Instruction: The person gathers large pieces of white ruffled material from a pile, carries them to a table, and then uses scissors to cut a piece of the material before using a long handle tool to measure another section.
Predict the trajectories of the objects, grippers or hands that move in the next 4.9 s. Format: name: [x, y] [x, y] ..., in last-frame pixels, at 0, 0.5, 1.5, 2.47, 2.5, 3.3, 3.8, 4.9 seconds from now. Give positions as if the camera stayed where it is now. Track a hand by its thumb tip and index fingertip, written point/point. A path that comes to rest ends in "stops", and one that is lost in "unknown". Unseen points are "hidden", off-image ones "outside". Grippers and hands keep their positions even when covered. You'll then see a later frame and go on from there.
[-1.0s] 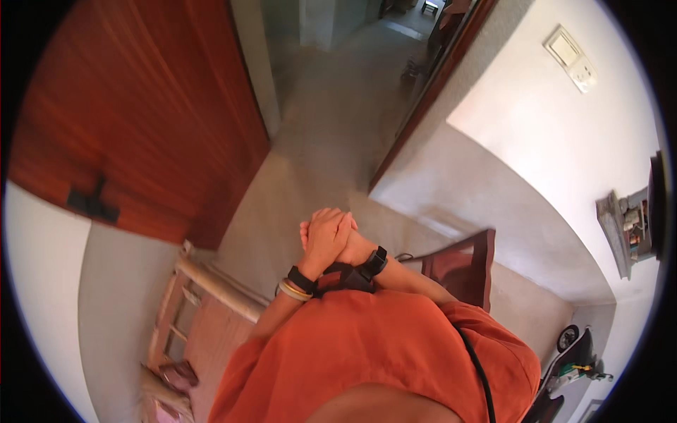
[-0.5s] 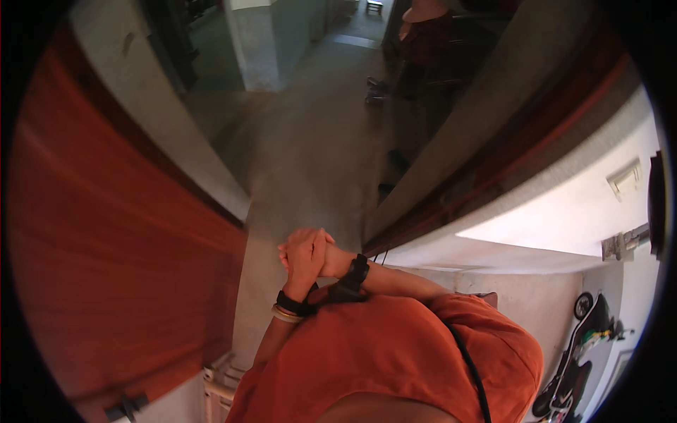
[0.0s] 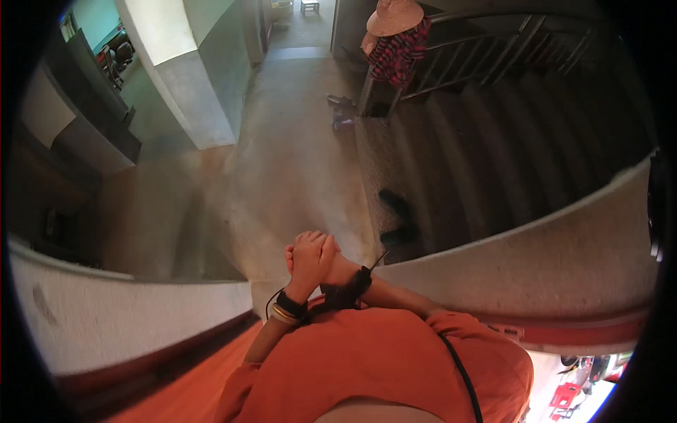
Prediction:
left hand: [329, 239]/[329, 245] [280, 118]/[284, 128] [221, 94]/[225, 97] [95, 183]/[95, 181] [93, 186]/[93, 184] [63, 238]/[62, 236] [54, 260]/[57, 263] [93, 191]/[97, 209]
right hand: [307, 246]/[290, 247] [274, 133]/[261, 132] [229, 109]/[217, 116] [92, 180]/[90, 186] [88, 182]/[86, 188] [54, 226]/[54, 230] [43, 259]/[45, 263] [88, 198]/[97, 183]

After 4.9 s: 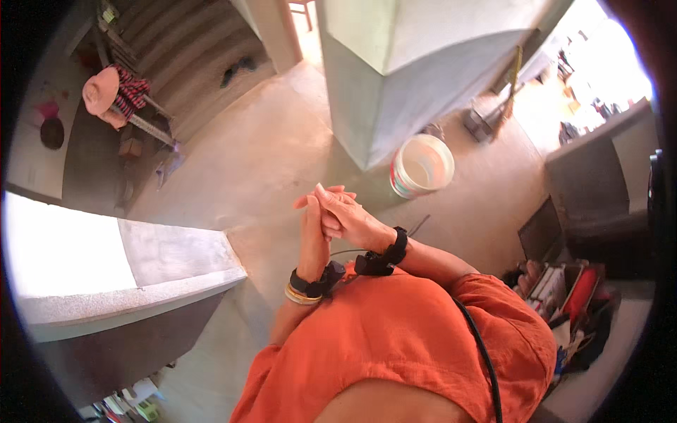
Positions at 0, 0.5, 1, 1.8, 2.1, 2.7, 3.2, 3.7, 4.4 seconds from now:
left hand: [311, 193]/[341, 190] [214, 107]/[233, 104] [227, 23]/[238, 22] outside outside outside outside outside outside
right hand: [325, 180]/[298, 205] [217, 92]/[210, 105] [227, 17]/[219, 26] outside outside outside outside outside outside

